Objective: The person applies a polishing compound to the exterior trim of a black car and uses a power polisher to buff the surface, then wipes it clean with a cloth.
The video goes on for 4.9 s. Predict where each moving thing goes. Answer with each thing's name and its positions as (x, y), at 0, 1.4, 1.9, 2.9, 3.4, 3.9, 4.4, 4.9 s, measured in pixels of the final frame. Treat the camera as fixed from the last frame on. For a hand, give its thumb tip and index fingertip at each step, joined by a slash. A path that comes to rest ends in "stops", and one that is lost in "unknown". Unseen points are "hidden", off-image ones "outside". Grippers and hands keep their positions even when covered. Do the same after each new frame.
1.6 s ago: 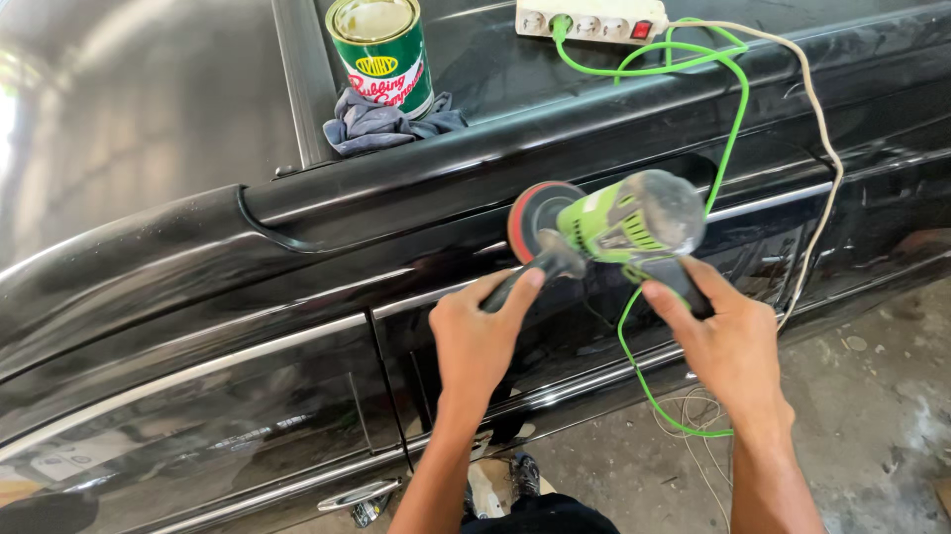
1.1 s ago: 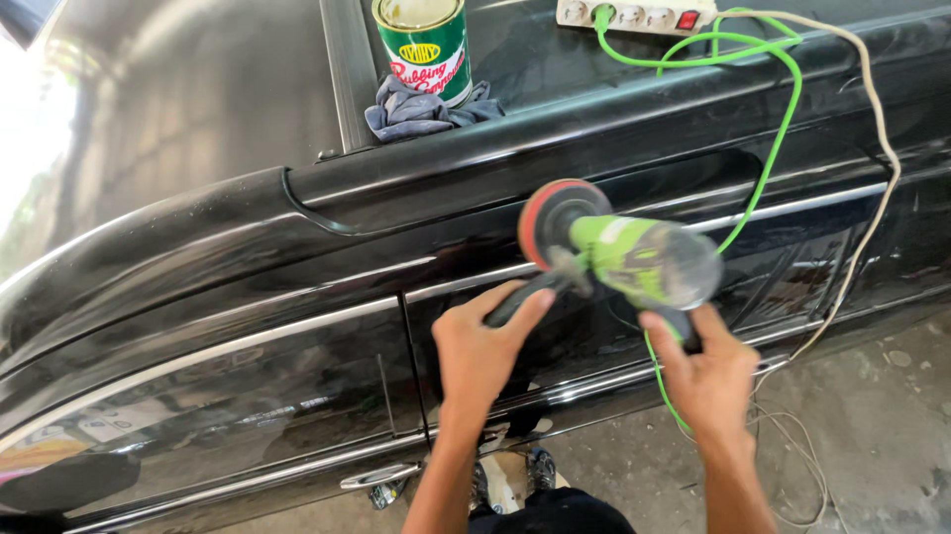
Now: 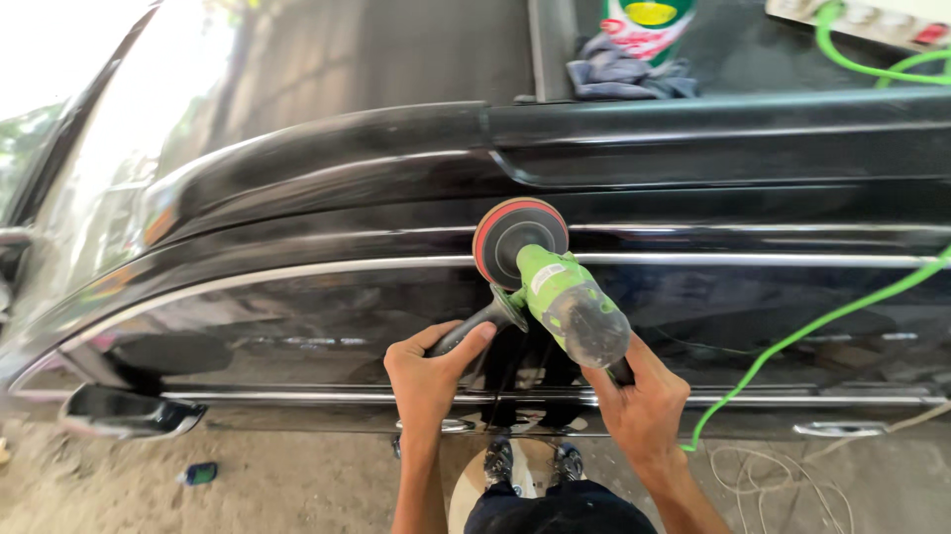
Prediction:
green power polisher: (559, 292) (358, 263) (435, 245) (455, 253) (632, 245) (809, 256) (713, 280) (738, 289)
left hand: (485, 328)/(468, 323) (311, 328)/(328, 345) (377, 303)/(384, 321) (390, 304)/(390, 322) (548, 285)/(524, 302) (714, 284)/(666, 297) (629, 312)/(597, 311) (661, 317)/(625, 313)
right hand: (582, 354)/(609, 316) (395, 312)/(423, 270) (476, 299)/(504, 264) (490, 307)/(511, 269) (670, 314)/(698, 280) (828, 325)/(866, 305) (736, 343)/(768, 316) (757, 351)/(788, 323)

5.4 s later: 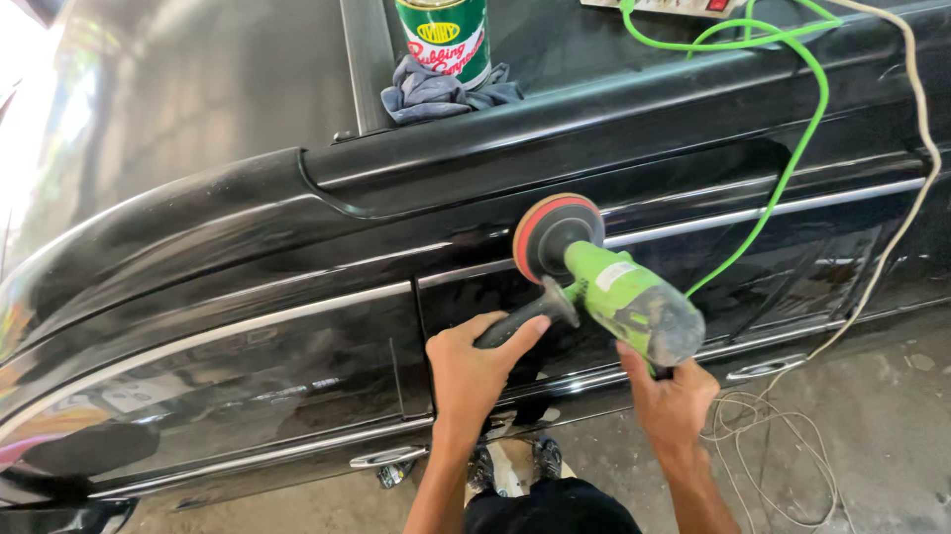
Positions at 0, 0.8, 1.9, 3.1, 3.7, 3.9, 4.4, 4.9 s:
green power polisher: (612, 288) (485, 312) (617, 262) (611, 15) (610, 30) stops
blue-grey cloth: (438, 95) (438, 95) (438, 95) (438, 95) (438, 95) (438, 95) (475, 113) (427, 103)
left hand: (539, 323)/(516, 319) (406, 351)/(392, 348) (532, 240)/(515, 181) (641, 59)/outside (655, 53)/(595, 5) (654, 59)/(589, 8) (468, 110)/(427, 91) (404, 83)/(386, 78)
right hand: (624, 345)/(644, 328) (499, 363)/(519, 332) (593, 300)/(633, 247) (637, 55)/(642, 11) (630, 69)/(650, 14) (630, 72)/(649, 13) (670, 37)/outside (456, 86)/(506, 3)

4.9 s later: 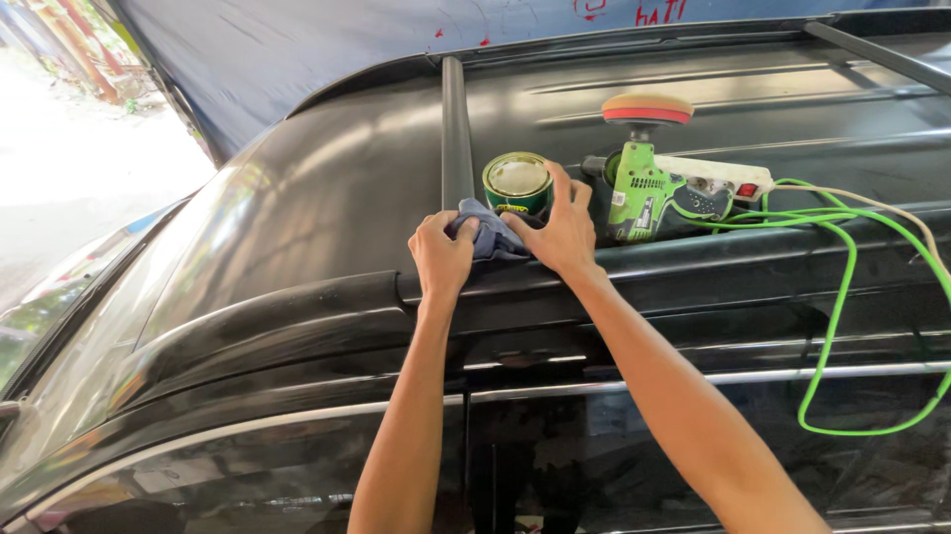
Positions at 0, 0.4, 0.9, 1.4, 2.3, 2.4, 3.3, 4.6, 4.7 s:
blue-grey cloth: (487, 233) (471, 244) (488, 333) (499, 409) (459, 345) (579, 328) (638, 334) (328, 353) (379, 350)
left hand: (472, 220)/(459, 215) (437, 214)/(439, 207) (463, 356)/(439, 318) (490, 408)/(504, 398) (513, 403)/(500, 386) (487, 402)/(474, 384) (488, 376)/(473, 361) (377, 349)/(367, 350) (416, 354)/(406, 353)
right hand: (511, 223)/(553, 170) (523, 194)/(574, 159) (504, 350)/(514, 303) (522, 418)/(520, 374) (437, 373)/(436, 342) (545, 340)/(558, 319) (605, 332)/(623, 321) (556, 402)/(567, 357) (607, 416)/(620, 377)

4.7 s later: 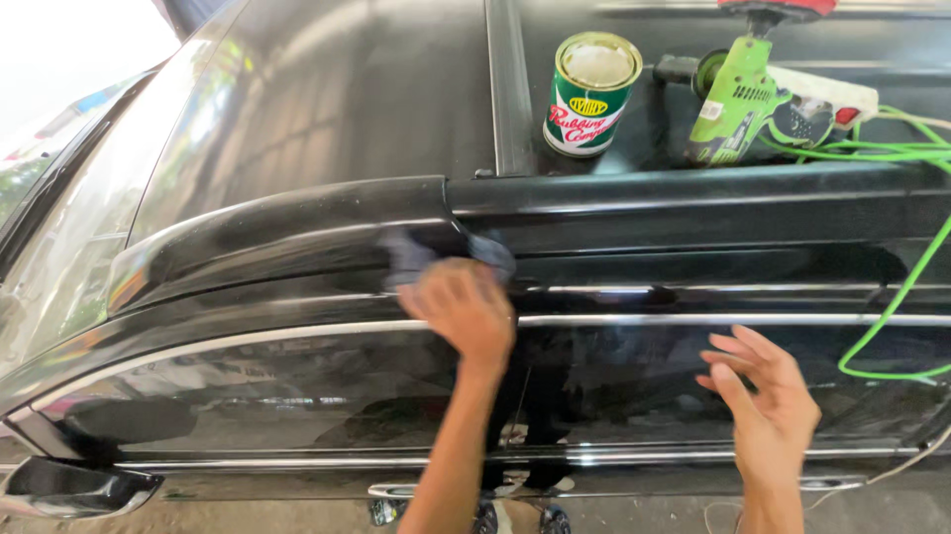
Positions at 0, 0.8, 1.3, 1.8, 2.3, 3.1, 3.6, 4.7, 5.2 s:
blue-grey cloth: (443, 260) (327, 260) (332, 275) (661, 235) (661, 269) (874, 288) outside (524, 237) (734, 254)
left hand: (484, 268)/(472, 266) (349, 271)/(329, 266) (346, 274)/(324, 270) (672, 276)/(664, 234) (534, 290)/(516, 222) (600, 283)/(594, 243) (598, 281)/(592, 244) (530, 269)/(513, 240) (497, 286)/(474, 256)
right hand: (710, 359)/(732, 319) (479, 286)/(485, 265) (645, 272)/(637, 270) (644, 273)/(656, 232) (678, 256)/(697, 242) (899, 264)/(928, 258) outside (502, 265)/(519, 239) (692, 252)/(736, 244)

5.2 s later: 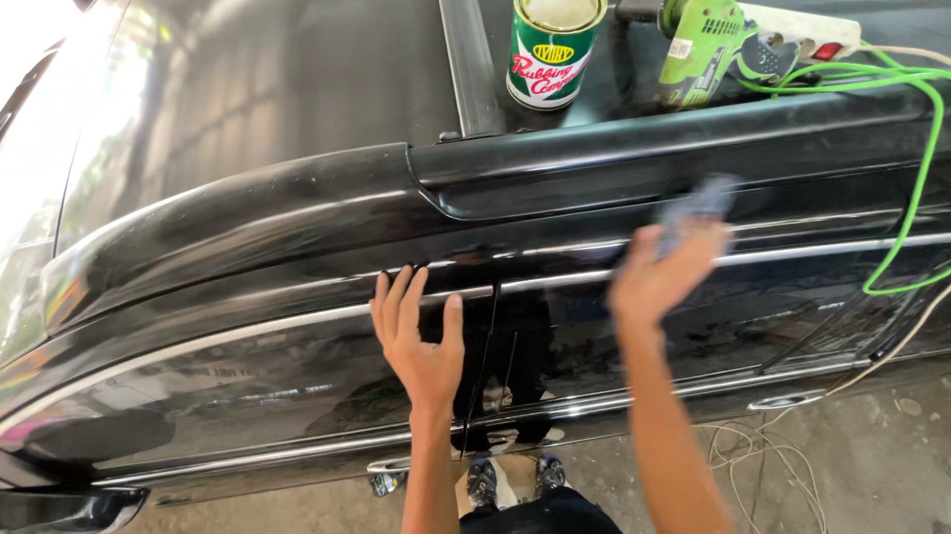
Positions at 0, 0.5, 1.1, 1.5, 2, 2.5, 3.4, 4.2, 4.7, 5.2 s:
blue-grey cloth: (691, 220) (609, 258) (448, 275) (251, 318) (667, 242) (656, 255) (553, 251) (515, 258) (420, 353) (487, 343)
left hand: (457, 298)/(426, 271) (422, 300)/(392, 278) (327, 354)/(301, 337) (394, 350)/(363, 329) (552, 329)/(530, 300) (625, 294)/(609, 261) (397, 349)/(357, 327) (355, 383)/(324, 359) (433, 357)/(416, 319) (438, 307)/(459, 300)
right hand: (650, 225)/(691, 208) (587, 263)/(620, 246) (448, 288)/(469, 260) (289, 345)/(284, 307) (644, 242)/(665, 222) (619, 285)/(634, 258) (520, 257)/(546, 232) (482, 258)/(507, 234) (445, 367)/(421, 337) (514, 362)/(509, 318)

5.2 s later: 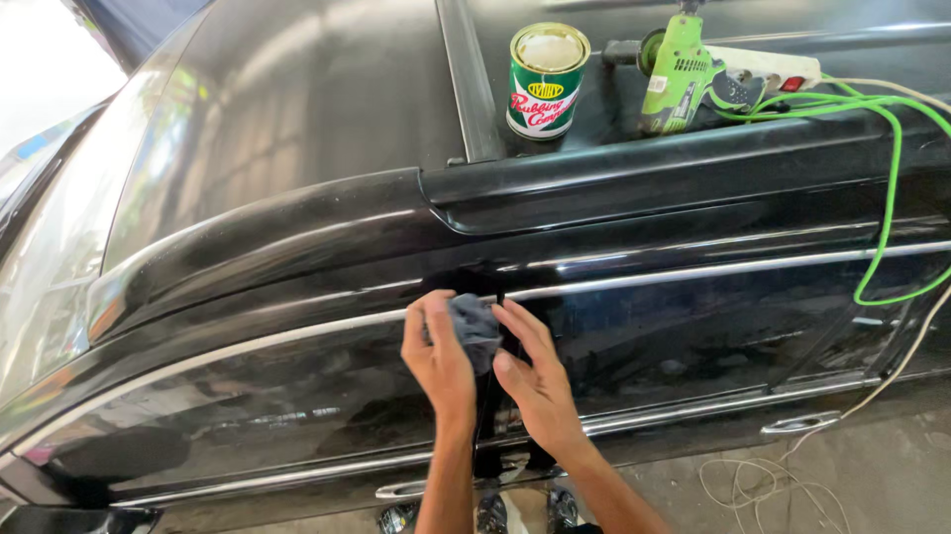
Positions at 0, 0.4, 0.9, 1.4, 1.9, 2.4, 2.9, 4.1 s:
green power polisher: (679, 70) (679, 70) (679, 70) (679, 70) (679, 70) (679, 70) (679, 70) outside
blue-grey cloth: (474, 329) (522, 242) (518, 116) (541, 116) stops
green rubbing compound can: (545, 82) (545, 82) (545, 82) (546, 72) (369, 72) (346, 133) (327, 124) (327, 124)
white power strip: (762, 68) (762, 68) (762, 68) (762, 68) (762, 68) (762, 68) (762, 68) outside
left hand: (433, 303)/(453, 300) (526, 253)/(493, 207) (505, 230)/(428, 179) (466, 245)/(405, 201) (345, 181)/(304, 146) (356, 172)/(312, 143) (659, 82)/(601, 25) outside
right hand: (504, 357)/(501, 319) (526, 277)/(528, 230) (531, 121)/(532, 93) (525, 90)/(574, 28) (349, 71)/outside (326, 159)/(349, 65) outside outside

